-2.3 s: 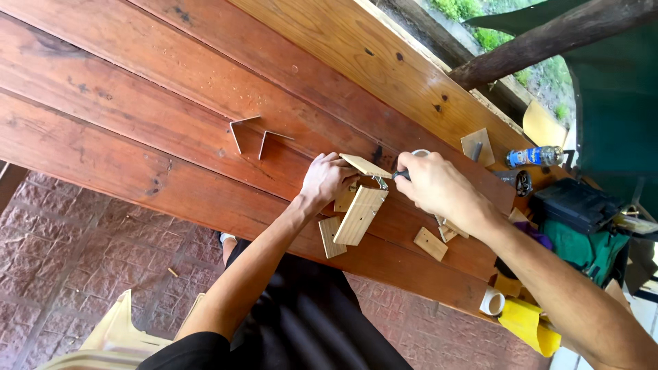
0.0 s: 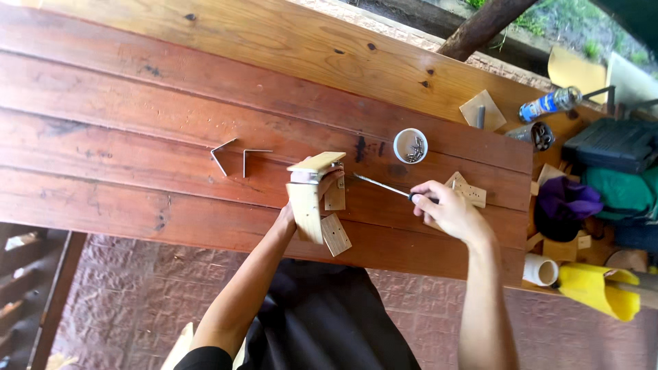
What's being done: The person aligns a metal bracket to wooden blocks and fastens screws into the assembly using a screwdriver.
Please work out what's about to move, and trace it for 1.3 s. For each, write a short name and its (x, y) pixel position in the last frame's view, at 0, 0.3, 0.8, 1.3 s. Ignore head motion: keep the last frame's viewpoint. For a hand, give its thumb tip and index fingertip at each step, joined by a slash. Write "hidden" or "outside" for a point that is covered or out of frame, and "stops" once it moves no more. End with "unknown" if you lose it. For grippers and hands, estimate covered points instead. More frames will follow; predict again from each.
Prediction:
wooden block and metal bracket assembly: (311, 185) (311, 167) (322, 165) (327, 161)
black-handled screwdriver: (399, 191) (379, 168) (370, 162) (369, 152)
left hand: (330, 160)/(340, 163) (342, 172)/(341, 168) (343, 187)/(342, 177) (297, 175)/(288, 150)
right hand: (417, 199)/(414, 194) (379, 193)/(384, 179) (368, 192)/(375, 173) (351, 177)/(366, 154)

